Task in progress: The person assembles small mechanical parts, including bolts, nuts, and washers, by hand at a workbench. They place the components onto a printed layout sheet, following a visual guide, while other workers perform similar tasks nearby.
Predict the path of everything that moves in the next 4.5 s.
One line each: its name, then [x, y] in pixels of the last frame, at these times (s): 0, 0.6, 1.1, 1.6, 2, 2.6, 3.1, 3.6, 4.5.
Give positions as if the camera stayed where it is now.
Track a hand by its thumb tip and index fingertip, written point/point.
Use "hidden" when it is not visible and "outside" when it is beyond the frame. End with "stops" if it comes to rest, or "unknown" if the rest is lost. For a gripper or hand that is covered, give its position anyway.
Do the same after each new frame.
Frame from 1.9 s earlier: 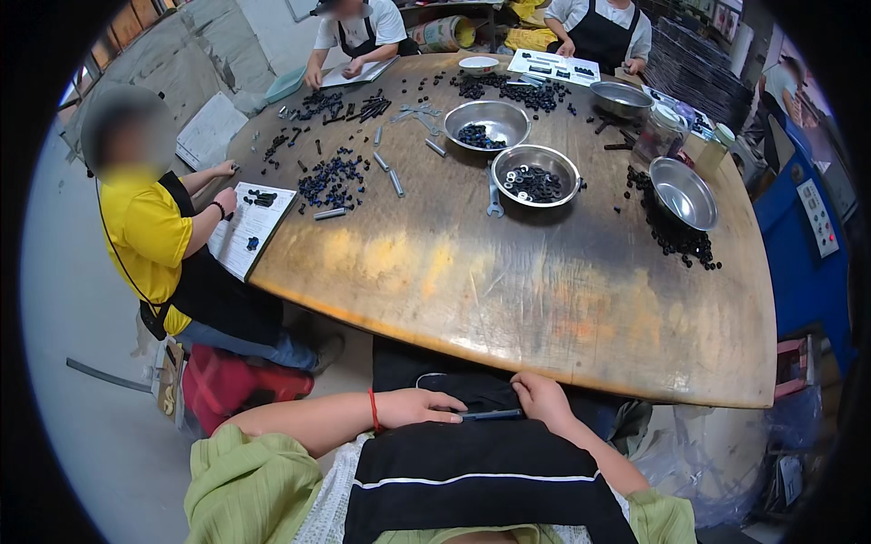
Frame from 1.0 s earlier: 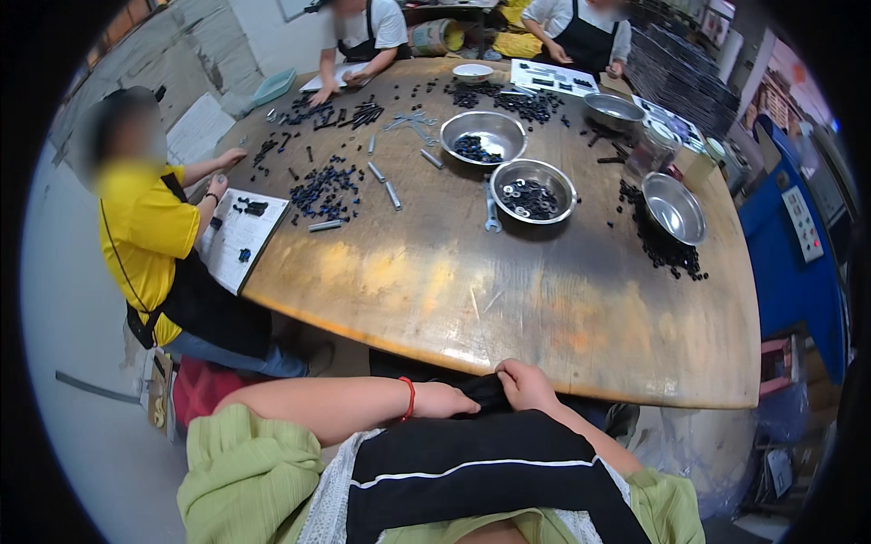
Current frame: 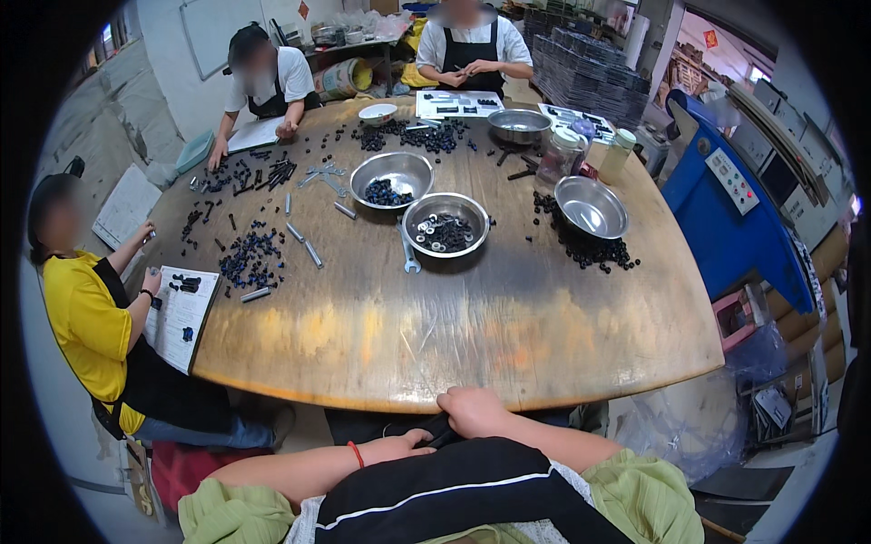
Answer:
dark smartphone: hidden [423, 439] [447, 448] [438, 449] [433, 443] [426, 435] [420, 429] hidden hidden
silver double-ended wrench: [408, 250] [408, 250] [408, 250] [408, 250] [408, 250] [408, 250] [408, 250] [395, 263] [361, 219]
left hand: [434, 452]/[429, 436] [422, 452]/[409, 439] [448, 462]/[447, 441] [437, 464]/[437, 437] [428, 459]/[435, 448] [449, 453]/[450, 442] [422, 449]/[417, 423] [434, 445]/[430, 439] [329, 251]/[346, 250]
right hand: [455, 414]/[450, 410] [455, 430]/[444, 421] [462, 435]/[458, 422] [454, 423]/[449, 410] [436, 422]/[442, 409] [435, 428]/[439, 418] [402, 307]/[401, 286] [412, 271]/[415, 264] [375, 239]/[373, 236]

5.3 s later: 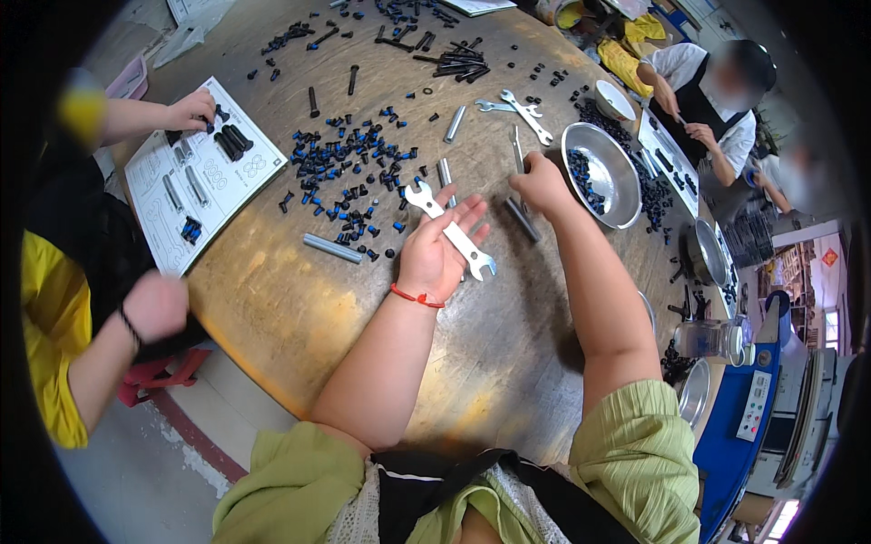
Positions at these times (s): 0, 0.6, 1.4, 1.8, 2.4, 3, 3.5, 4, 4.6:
silver double-ended wrench: [450, 231] [451, 255] [454, 249] [464, 261] [288, 304] [166, 164] [162, 209] [198, 293] [312, 442]
silver double-ended wrench: [519, 152] [448, 252] [451, 253] [462, 269] [288, 315] hidden hidden hidden [310, 443]
pair of silver wrenches: [520, 114] [506, 109] [506, 164] [535, 218] [524, 286] [499, 315] [495, 327] [487, 327] [454, 387]
left hand: [445, 211]/[456, 188] [430, 211]/[442, 223] [436, 204]/[448, 215] [464, 206]/[476, 230] [265, 264]/[290, 266] [152, 182]/[155, 169] [151, 217]/[151, 214] [161, 225]/[162, 224] [449, 391]/[464, 363]
right hand: [512, 184]/[522, 172] [517, 121]/[521, 118] [518, 184]/[522, 171] [529, 225]/[529, 220] [511, 303]/[515, 310] [495, 331]/[505, 332] [490, 337]/[500, 336] [486, 342]/[495, 345] [448, 409]/[458, 380]

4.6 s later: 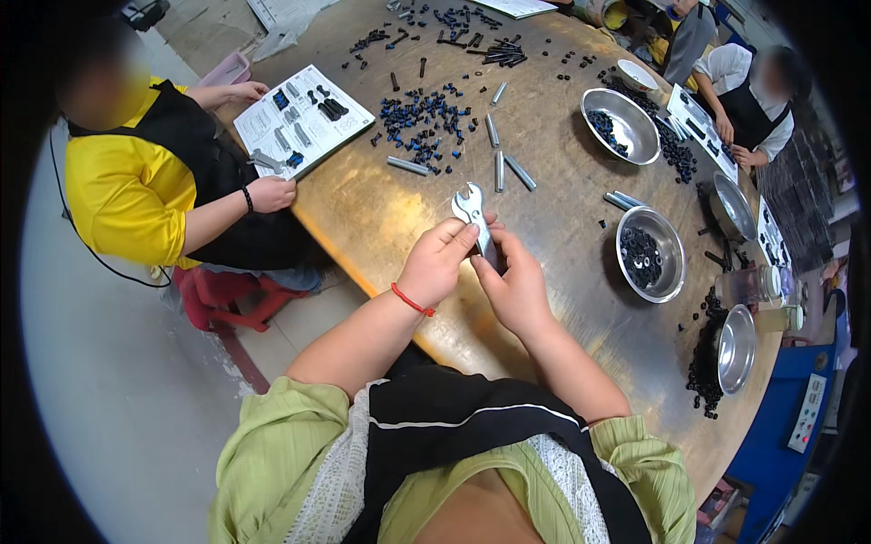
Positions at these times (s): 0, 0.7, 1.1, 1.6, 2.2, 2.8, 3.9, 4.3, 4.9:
silver double-ended wrench: [268, 162] [268, 162] [268, 162] [268, 162] [268, 162] [268, 162] [268, 162] [268, 162] [558, 412]
silver double-ended wrench: [267, 163] [267, 163] [267, 163] [267, 163] [267, 163] [267, 163] [267, 163] [267, 163] [556, 417]
pair of silver wrenches: [479, 228] [505, 278] [480, 277] [368, 145] [317, 152] [286, 158] stops
printed layout sheet with parts: [302, 124] [302, 124] [302, 124] [302, 124] [302, 124] [302, 124] [302, 124] [559, 337] [574, 352]
left hand: [474, 227]/[490, 219] [481, 249]/[487, 247] [489, 251]/[498, 258] [381, 157]/[369, 153] [284, 167]/[283, 167] [281, 187]/[284, 174] [359, 303]/[350, 290] [454, 350]/[448, 337] [525, 413]/[541, 391]
right hand: [477, 259]/[486, 235] [506, 278]/[518, 258] [492, 296]/[496, 261] [500, 302]/[502, 276] [526, 319]/[525, 310] [534, 310]/[532, 304] [584, 290]/[596, 277] [659, 337]/[665, 328] [581, 430]/[587, 420]

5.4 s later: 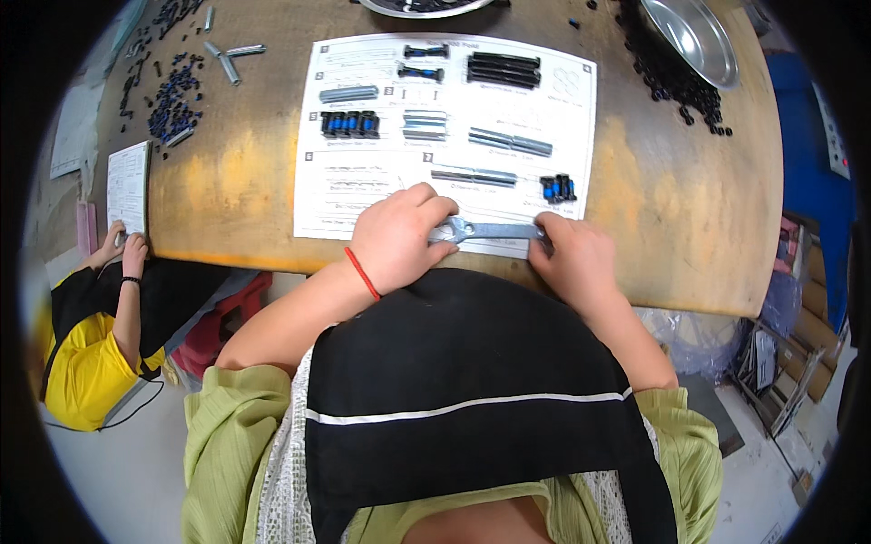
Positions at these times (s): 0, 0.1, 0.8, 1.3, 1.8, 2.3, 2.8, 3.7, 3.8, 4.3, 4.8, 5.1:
silver double-ended wrench: [493, 231] [493, 227] [521, 223] stops
silver double-ended wrench: [493, 231] [493, 226] [521, 222] stops
silver metal tube: [180, 137] [180, 137] [180, 137] [169, 142] [189, 107] [219, 72] [344, 86] [355, 67] stops
silver metal tube: [230, 68] [230, 68] [230, 68] [230, 68] [230, 68] [210, 80] [356, 90] [347, 83] stops
left hand: [446, 242]/[449, 212] [448, 237]/[453, 207] [343, 157]/[303, 134] [208, 120]/[197, 119] [207, 108]/[193, 109] [231, 80]/[231, 88] [345, 101]/[341, 88] [333, 36]/[333, 23] [328, 25]/[326, 14] outside outside outside
right hand: [537, 240]/[542, 226] [538, 241]/[544, 227] [590, 193]/[609, 162] [633, 137]/[634, 130] [627, 144]/[628, 139] [616, 136]/[617, 128] [622, 136]/[622, 128] [625, 141]/[626, 133] [624, 142]/[626, 134] [624, 149]/[625, 141] stops

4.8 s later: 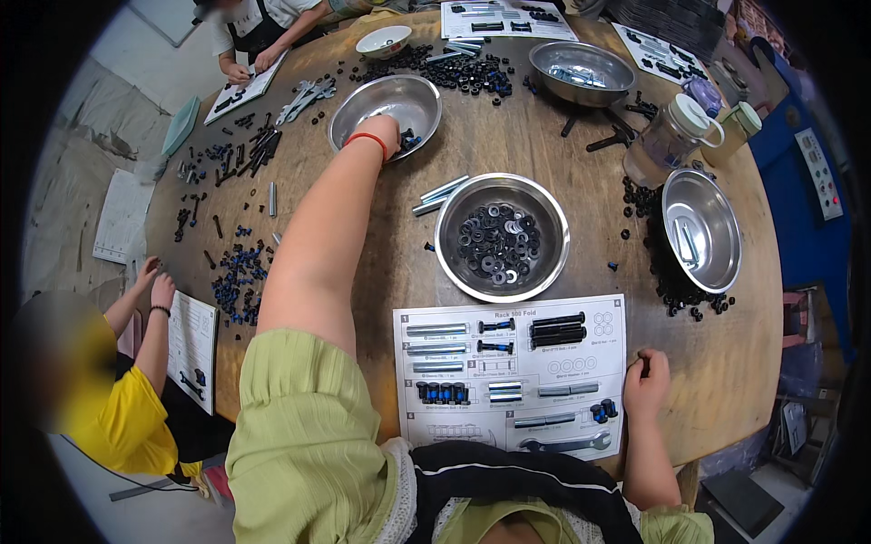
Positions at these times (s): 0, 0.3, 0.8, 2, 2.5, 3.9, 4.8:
short black bolt with blue thread: hidden hidden hidden [518, 371] [470, 347] [490, 358] [484, 364]
short black bolt with blue thread: hidden hidden hidden [538, 378] [651, 352] [501, 360] [504, 364]
steel bowl of washers: [501, 237] [501, 237] [501, 237] [501, 237] [501, 237] [501, 237] [510, 190]
left hand: [392, 150]/[393, 144] [393, 147]/[390, 141] [394, 143]/[389, 139] [513, 378]/[510, 360] [463, 358]/[464, 341] [486, 362]/[485, 355] [400, 302]/[393, 283]
right hand: [642, 360]/[643, 355] [641, 361]/[641, 355] [640, 361]/[642, 356] [536, 388]/[542, 372] [640, 357]/[649, 350] [507, 362]/[510, 357] [542, 224]/[544, 209]

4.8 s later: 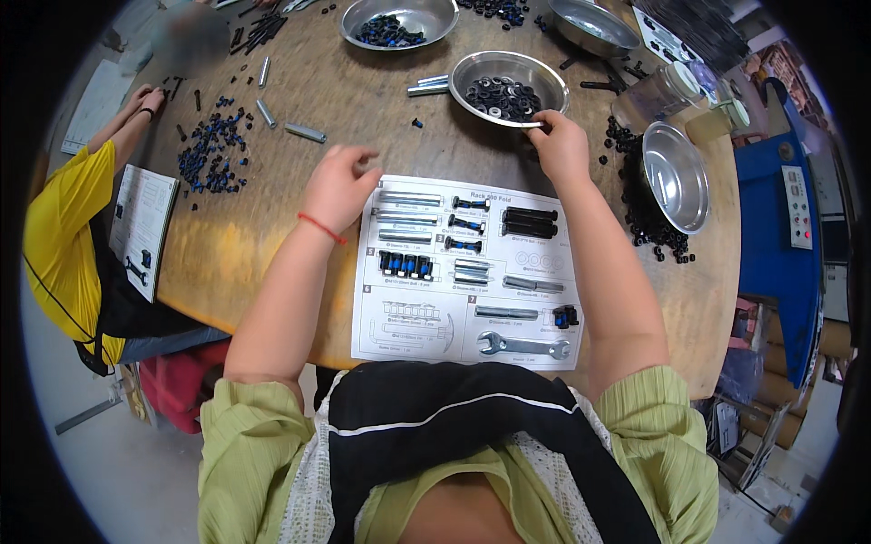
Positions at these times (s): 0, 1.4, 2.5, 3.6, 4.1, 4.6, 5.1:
small black bolt: hidden [390, 242] [400, 309] stops
small black bolt: hidden [522, 202] [411, 310] stops
small black bolt: hidden hidden hidden hidden [569, 162] [551, 185] [497, 271]
few small black bolts: hidden hidden hidden [529, 138] [529, 138] [542, 171] [435, 255]
left hand: [377, 172]/[373, 154] [385, 243]/[388, 234] [398, 320]/[397, 281] [523, 156]/[514, 139] [532, 163]/[530, 157] [541, 170]/[539, 168] [439, 254]/[436, 251]
right hand: [528, 131]/[532, 121] [528, 206]/[528, 201] [417, 320]/[412, 288] [539, 136]/[534, 130] [567, 168]/[566, 161] [555, 187]/[555, 185] [505, 276]/[506, 270]

